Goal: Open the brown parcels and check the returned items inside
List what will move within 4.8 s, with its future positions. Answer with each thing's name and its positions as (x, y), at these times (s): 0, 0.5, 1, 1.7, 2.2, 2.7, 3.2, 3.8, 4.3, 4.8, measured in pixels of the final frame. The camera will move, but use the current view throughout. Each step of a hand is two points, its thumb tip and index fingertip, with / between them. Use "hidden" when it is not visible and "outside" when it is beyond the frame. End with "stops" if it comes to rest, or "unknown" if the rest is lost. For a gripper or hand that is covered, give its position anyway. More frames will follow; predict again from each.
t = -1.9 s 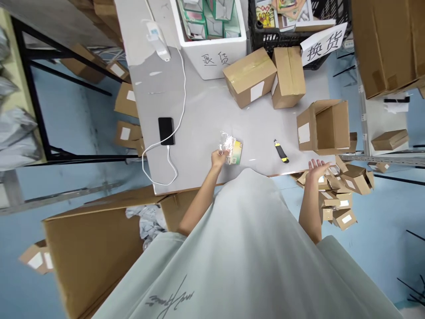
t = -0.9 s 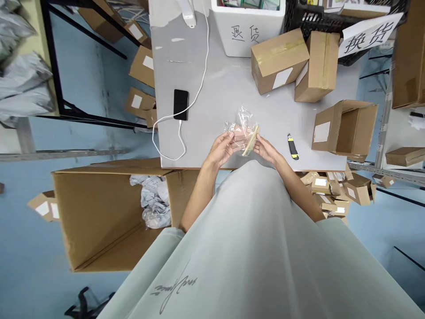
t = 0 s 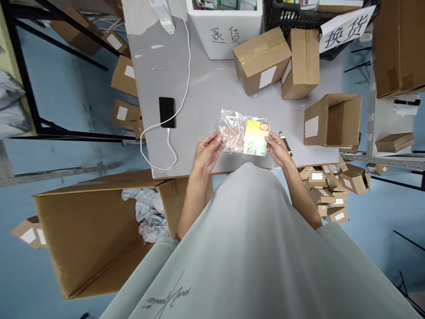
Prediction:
yellow and green booklet: (256, 138) (253, 144) (237, 138) (241, 139) (242, 139) (240, 138) (240, 136) (238, 136) (237, 141) (235, 139)
clear plastic sleeve: (239, 132) (252, 141) (246, 128) (254, 126) (254, 126) (248, 124) (248, 123) (243, 134) (245, 138) (252, 144)
left hand: (222, 136)/(218, 133) (247, 139)/(244, 145) (229, 129)/(229, 131) (237, 134)/(238, 136) (237, 135)/(237, 138) (236, 136)/(235, 135) (236, 138)/(233, 141) (240, 140)/(236, 145) (223, 140)/(222, 147) (219, 133)/(221, 137)
right hand: (262, 136)/(263, 135) (245, 139)/(243, 143) (272, 126)/(260, 138) (235, 154)/(235, 139) (233, 155)/(234, 141) (240, 155)/(238, 152) (241, 154)/(239, 151) (243, 151)/(240, 151) (262, 139)/(268, 130) (259, 136)/(265, 143)

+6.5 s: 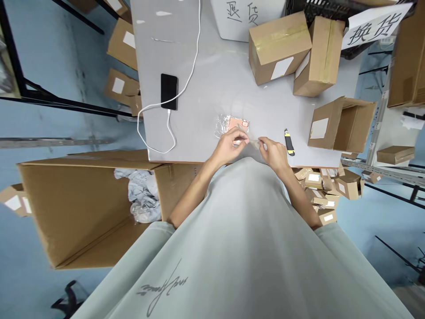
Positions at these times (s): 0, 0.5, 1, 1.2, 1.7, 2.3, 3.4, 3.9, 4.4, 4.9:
yellow and green booklet: hidden (250, 150) (249, 148) (252, 143) (251, 136) (253, 140) (249, 137) (254, 138) (250, 144) (237, 135)
clear plastic sleeve: (253, 143) (250, 143) (249, 143) (250, 141) (249, 138) (249, 142) (243, 141) (245, 149) (261, 146) (258, 145)
left hand: (248, 140)/(248, 142) (250, 140)/(247, 138) (247, 140)/(247, 142) (240, 140)/(240, 140) (232, 137)/(230, 138) (245, 138)/(241, 138) (231, 133)/(225, 139) (236, 147)/(230, 140) (247, 136)/(240, 140) (231, 130)/(230, 133)
right hand: (260, 142)/(256, 141) (249, 139)/(250, 143) (249, 137)/(250, 143) (254, 135)/(255, 141) (265, 134)/(264, 137) (253, 142)/(254, 146) (259, 134)/(259, 138) (257, 138)/(256, 141) (276, 134)/(278, 138) (283, 135)/(285, 140)

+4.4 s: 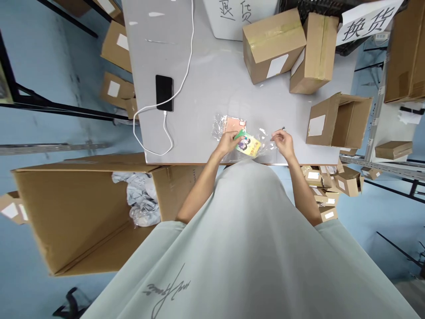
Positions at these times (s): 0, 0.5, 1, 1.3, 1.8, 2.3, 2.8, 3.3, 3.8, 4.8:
yellow and green booklet: (248, 144) (234, 134) (229, 132) (234, 135) (236, 139) (242, 142) (295, 144) (341, 138) (265, 140) (267, 135)
clear plastic sleeve: (259, 145) (256, 144) (255, 142) (251, 149) (242, 151) (224, 149) (244, 141) (277, 116) (336, 88) (336, 128)
left hand: (244, 136)/(237, 140) (228, 130)/(227, 133) (222, 129)/(223, 131) (226, 131)/(226, 134) (223, 133)/(227, 135) (209, 127)/(212, 132) (223, 131)/(220, 128) (279, 115)/(272, 114) (331, 93)/(317, 93) (337, 131)/(337, 119)
right hand: (273, 133)/(275, 137) (280, 133)/(283, 138) (294, 129)/(291, 131) (262, 141)/(258, 136) (247, 146)/(249, 146) (244, 150)/(254, 152) (301, 153)/(301, 155) (356, 149)/(350, 151) (274, 137)/(276, 142) (331, 131)/(327, 130)

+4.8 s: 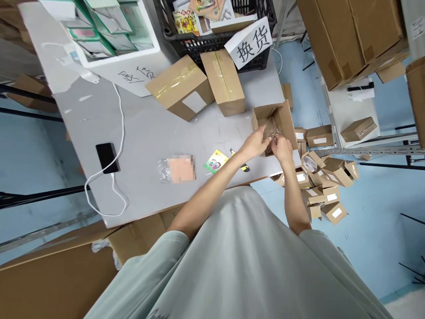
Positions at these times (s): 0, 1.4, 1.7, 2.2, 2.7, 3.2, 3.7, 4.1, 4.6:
orange booklet with colorful cover: (181, 168) (188, 170) (183, 174) (173, 173) (179, 174) (167, 175) (148, 178) (142, 182) (163, 182)
clear plastic sleeve: (167, 169) (174, 171) (168, 172) (167, 171) (185, 160) (175, 164) (159, 168) (152, 172) (156, 184)
left hand: (270, 139)/(268, 127) (177, 183)/(177, 176) (178, 185)/(179, 179) (167, 185)/(175, 172) (171, 175)/(172, 174) (161, 175)/(165, 172) (150, 175)/(157, 171) (145, 179)/(152, 173) (159, 181)/(162, 179)

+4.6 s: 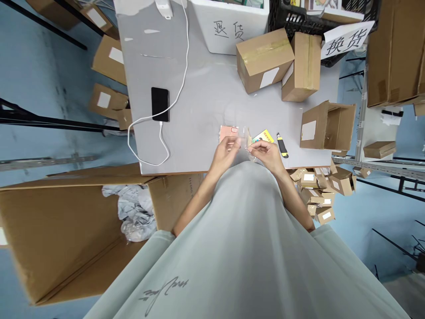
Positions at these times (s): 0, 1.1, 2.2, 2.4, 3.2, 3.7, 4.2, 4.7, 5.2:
orange booklet with colorful cover: (248, 142) (253, 140) (249, 147) (259, 139) (266, 150) (262, 150) (260, 152) (257, 156) (244, 145)
clear plastic sleeve: (246, 142) (244, 139) (253, 136) (261, 137) (256, 133) (248, 137) (249, 140) (247, 144) (284, 144)
left hand: (242, 140)/(237, 140) (237, 134)/(231, 140) (249, 150)/(245, 152) (234, 146)/(229, 149) (183, 119)/(177, 128) (235, 144)/(228, 133) (232, 140)/(230, 144) (242, 156)/(241, 151) (235, 144)/(230, 146)
right hand: (245, 148)/(250, 150) (262, 143)/(265, 147) (257, 145)/(256, 143) (265, 141)/(265, 141) (278, 146)/(275, 148) (276, 144)/(274, 146) (273, 147)/(272, 151) (268, 149)/(270, 158) (311, 148)/(303, 153)

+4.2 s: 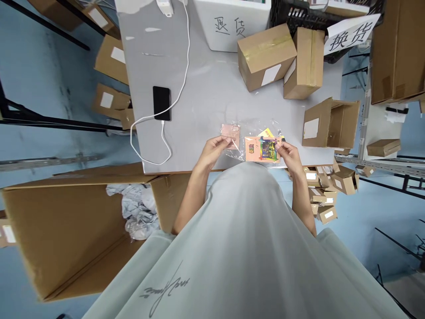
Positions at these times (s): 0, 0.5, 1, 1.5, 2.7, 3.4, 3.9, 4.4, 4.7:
orange booklet with colorful cover: (262, 150) (259, 154) (245, 143) (264, 139) (269, 136) stops
pink booklet in clear wrap: (230, 135) (230, 135) (230, 135) (230, 135) (230, 135) (230, 137) (230, 139) (241, 140) (259, 136)
clear plastic sleeve: (251, 138) (248, 142) (286, 142) (353, 132) (329, 125) (338, 132) stops
left hand: (234, 138)/(232, 142) (243, 155)/(243, 150) (237, 142)/(232, 144) (264, 138)/(258, 137) (272, 129)/(273, 125) (223, 144)/(219, 140) (227, 143)/(224, 143) (233, 130)/(245, 140) (234, 132)/(234, 133)
right hand: (275, 144)/(274, 149) (271, 147)/(273, 156) (314, 146)/(305, 151) (370, 151)/(361, 152) (323, 129)/(322, 128) (237, 145)/(238, 141) (232, 146)/(235, 146) (248, 147)/(244, 140) (265, 145)/(261, 137)

